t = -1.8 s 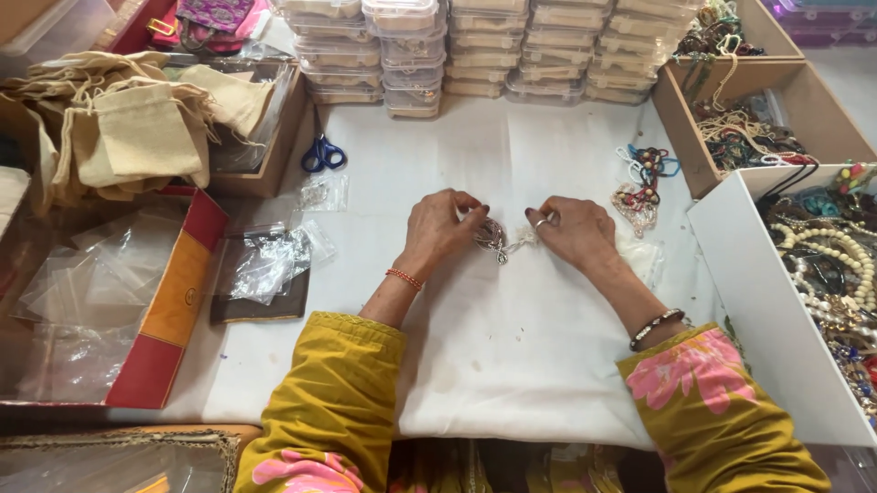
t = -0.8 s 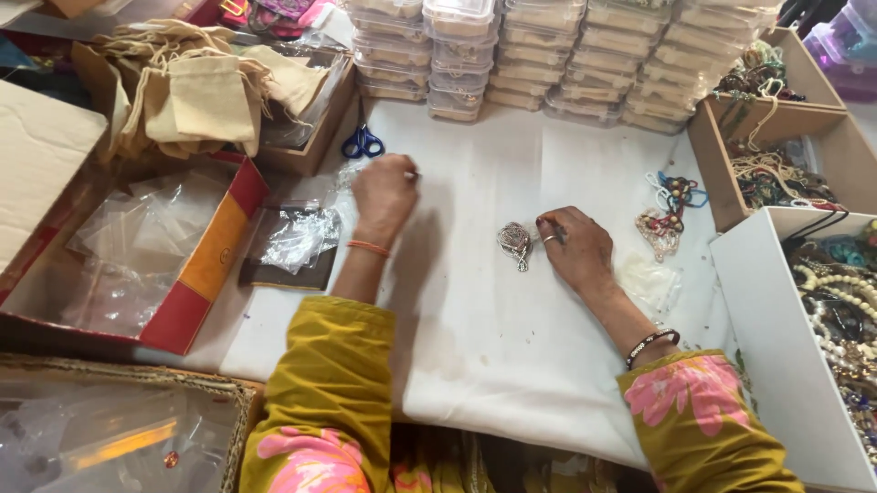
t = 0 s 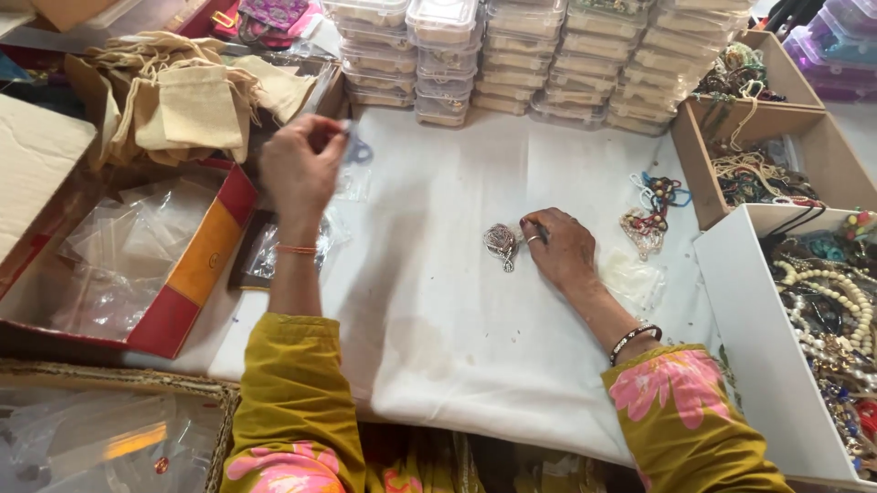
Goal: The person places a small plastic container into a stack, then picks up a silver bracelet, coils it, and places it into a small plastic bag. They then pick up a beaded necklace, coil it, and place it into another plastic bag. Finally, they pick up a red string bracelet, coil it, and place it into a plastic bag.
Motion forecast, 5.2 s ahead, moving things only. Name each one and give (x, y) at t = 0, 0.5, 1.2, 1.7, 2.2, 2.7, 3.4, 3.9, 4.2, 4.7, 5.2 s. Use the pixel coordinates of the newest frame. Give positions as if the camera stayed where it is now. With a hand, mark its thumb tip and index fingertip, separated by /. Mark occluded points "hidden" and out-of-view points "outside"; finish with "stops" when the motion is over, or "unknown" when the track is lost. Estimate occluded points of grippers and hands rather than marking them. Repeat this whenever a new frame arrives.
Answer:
silver bracelet bundle: (500, 245) (500, 245) (500, 245) (500, 245) (500, 245) (500, 245) (500, 245) (500, 245) (500, 245) (499, 233) (506, 228)
small clear zip bag: (351, 142) (483, 180) (525, 193) (515, 213) (516, 214) (515, 218) (519, 209) (513, 211) (489, 188) (482, 192) (482, 192)
left hand: (341, 140)/(336, 134) (494, 204)/(487, 209) (503, 225)/(511, 200) (513, 233)/(512, 204) (514, 230)/(520, 204) (510, 236)/(526, 203) (513, 218)/(522, 207) (506, 212)/(507, 205) (474, 205)/(493, 199) (484, 224)/(487, 211) (511, 239)/(509, 216)
right hand: (527, 225)/(526, 224) (510, 231)/(516, 218) (523, 227)/(531, 215) (524, 228)/(530, 208) (524, 228)/(526, 216) (522, 226)/(525, 222) (525, 220)/(525, 223) (528, 230)/(528, 221) (511, 231)/(515, 211) (511, 246)/(504, 234) (509, 236)/(509, 225)

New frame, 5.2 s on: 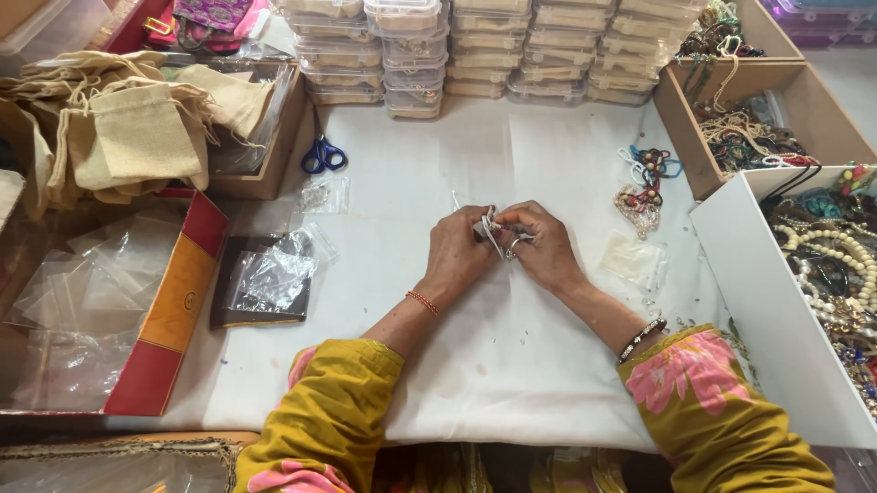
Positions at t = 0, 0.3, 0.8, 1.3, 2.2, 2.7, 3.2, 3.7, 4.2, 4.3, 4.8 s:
silver bracelet bundle: (495, 233) (497, 231) (511, 238) (497, 227) (494, 236) (492, 242) (500, 214) (488, 215) (513, 217) (510, 218) (491, 237)
small clear zip bag: (466, 200) (466, 200) (485, 199) (488, 208) (497, 213) (492, 231) (501, 203) (494, 198) (513, 203) (514, 209) (494, 219)
left hand: (498, 236)/(494, 212) (500, 232)/(495, 203) (497, 239)/(509, 208) (489, 230)/(492, 196) (469, 223)/(488, 187) (460, 232)/(498, 213) (492, 224)/(492, 211) (484, 211)/(481, 204) (504, 222)/(505, 199) (492, 202)/(466, 165) (472, 188)/(480, 195)
right hand: (496, 233)/(495, 222) (502, 230)/(505, 219) (506, 229)/(510, 215) (509, 231)/(508, 202) (512, 218)/(514, 200) (503, 231)/(499, 217) (521, 209)/(515, 200) (506, 222)/(514, 189) (528, 202)/(514, 193) (538, 200)/(520, 193) (507, 229)/(502, 216)

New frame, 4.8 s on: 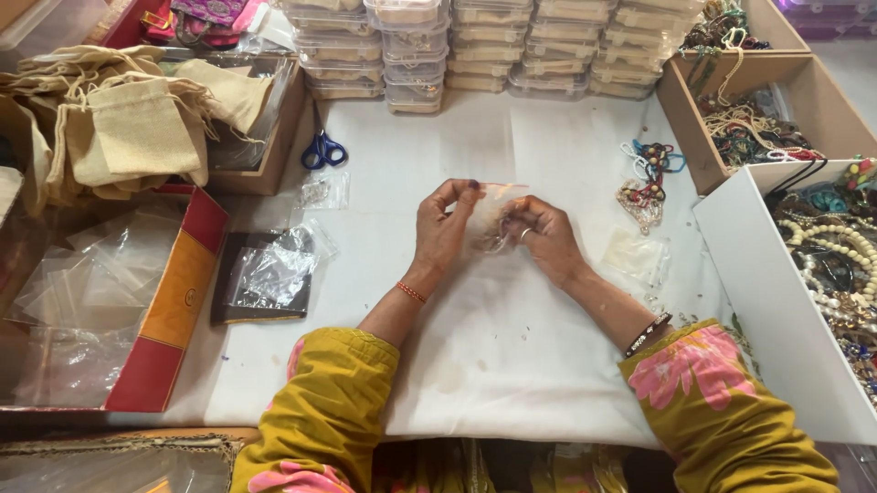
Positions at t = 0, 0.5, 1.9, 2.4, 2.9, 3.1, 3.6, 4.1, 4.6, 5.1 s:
small clear zip bag: (496, 216) (496, 231) (502, 218) (493, 227) (496, 239) (497, 240) (497, 235) (501, 228) (490, 220) (482, 210)
left hand: (474, 185)/(482, 192) (487, 200)/(492, 203) (501, 229)/(498, 223) (478, 204)/(483, 204) (489, 210)/(494, 215) (487, 209)/(492, 213) (486, 207)/(489, 209) (496, 223)/(496, 222) (480, 198)/(465, 186) (479, 201)/(489, 210)
right hand: (509, 226)/(504, 213) (520, 206)/(511, 203) (526, 200)/(516, 200) (511, 211)/(502, 207) (512, 214)/(502, 213) (511, 212)/(502, 211) (513, 211)/(504, 210) (519, 203)/(511, 203) (522, 204)/(510, 205) (504, 215)/(501, 208)

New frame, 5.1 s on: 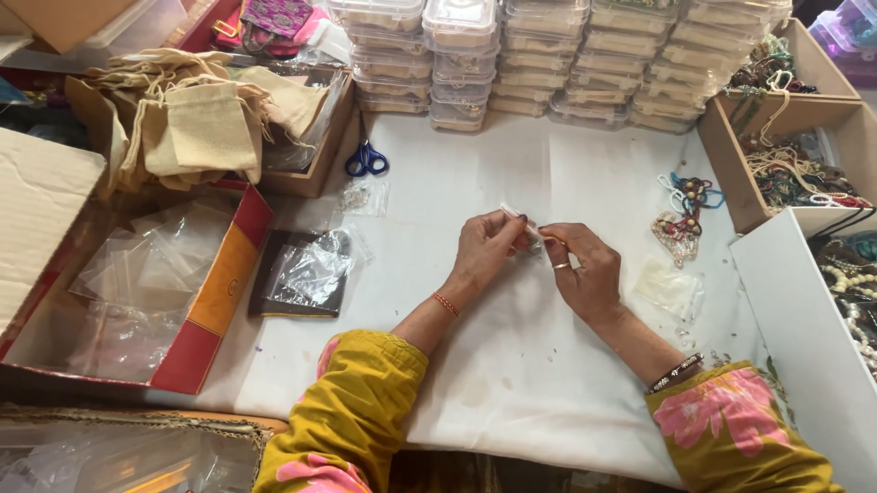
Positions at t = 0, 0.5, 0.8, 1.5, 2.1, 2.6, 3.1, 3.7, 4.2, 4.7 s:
silver bracelet bundle: (529, 241) hidden hidden hidden (544, 241) (541, 247) (537, 251) (534, 258) (528, 255) (420, 199)
small clear zip bag: (525, 229) (534, 228) (531, 231) (544, 242) (544, 234) (546, 230) (542, 230) (536, 239) (527, 240) (405, 198)
left hand: (522, 219)/(530, 229) (534, 227)/(534, 235) (539, 229)/(522, 251) (536, 235)/(523, 253) (537, 229)/(522, 231) (531, 225)/(532, 225) (532, 228)/(534, 232) (530, 230)/(530, 221) (525, 232)/(526, 230) (406, 185)/(376, 159)
right hand: (548, 236)/(545, 228) (537, 244)/(545, 229) (535, 249)/(542, 231) (561, 231)/(558, 227) (573, 223)/(565, 226) (568, 226)/(564, 208) (553, 233)/(547, 227) (550, 238)/(544, 236) (551, 239)/(545, 225) (550, 236)/(543, 226)

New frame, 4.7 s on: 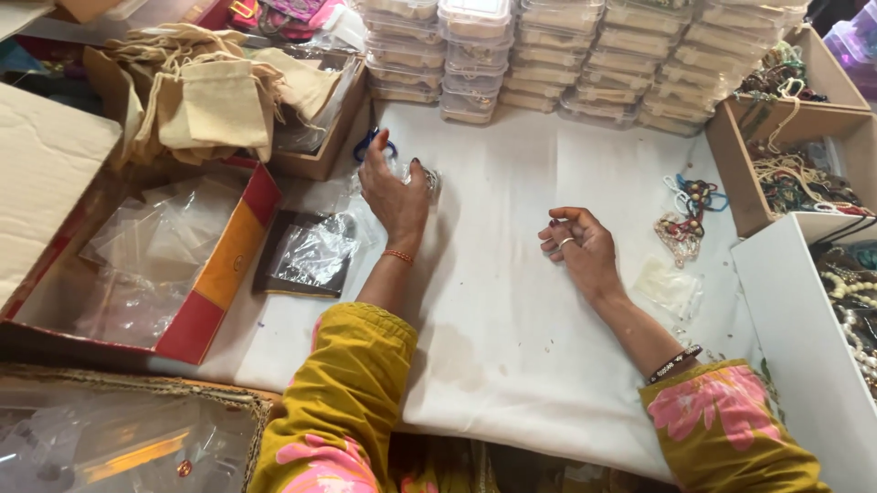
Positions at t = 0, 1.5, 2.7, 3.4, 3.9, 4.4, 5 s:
small clear zip bag: hidden (419, 220) (556, 218) (548, 209) (537, 206) (540, 214) (549, 223)
left hand: (416, 166)/(388, 139) (423, 217)/(430, 214) (544, 225)/(538, 211) (540, 218)/(541, 216) (539, 221)/(537, 223) (541, 218)/(541, 225) (539, 233)/(532, 234)
right hand: (556, 225)/(550, 215) (535, 232)/(530, 227) (570, 210)/(547, 205) (556, 221)/(548, 212) (543, 236)/(538, 214) (548, 231)/(541, 218) (568, 217)/(566, 214)

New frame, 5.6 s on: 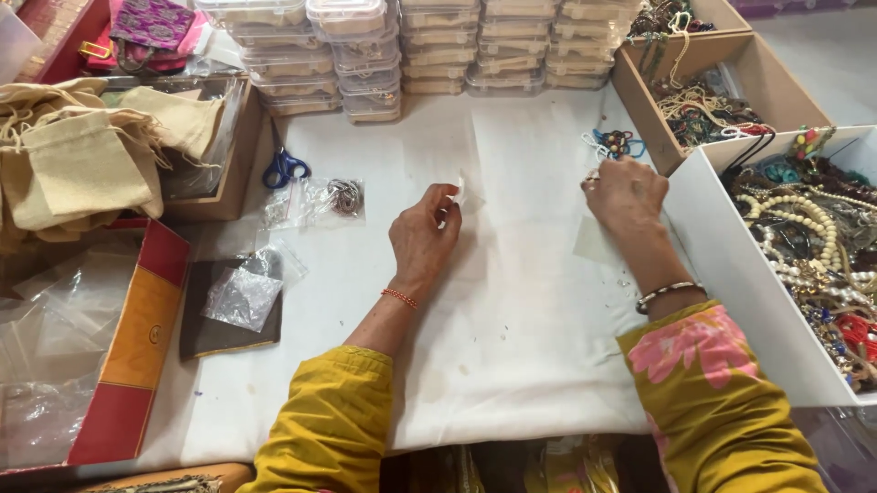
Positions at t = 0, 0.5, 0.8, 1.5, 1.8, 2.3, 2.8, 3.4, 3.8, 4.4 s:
small clear zip bag: (465, 194) (463, 194) (463, 195) (455, 190) (453, 190) (453, 191) (430, 203) stops
red string and pale bead bracelet bunch: (555, 207) (513, 220) (506, 224) (519, 213) (519, 213) (499, 229) (534, 203) (473, 199) (462, 200) (486, 212)
dark red beaded bracelet: (617, 145) (553, 179) (585, 171) (577, 158) (547, 182) (574, 183) (553, 189) (541, 197) (567, 175) (614, 189)
left hand: (452, 207)/(452, 191) (453, 207)/(454, 191) (453, 206)/(454, 191) (452, 204)/(448, 182) (452, 202)/(448, 180) (455, 204)/(453, 185) (418, 199)/(405, 161) (453, 188)/(457, 176) (440, 180)/(438, 166) (468, 205)/(476, 188)
right hand: (582, 180)/(596, 178) (547, 166)/(541, 157) (538, 213)/(530, 197) (596, 131)/(597, 125) (537, 174)/(534, 158) (506, 220)/(497, 214) (554, 172)/(548, 159) (548, 188)/(532, 175) (588, 168)/(582, 167) (518, 199)/(505, 172)

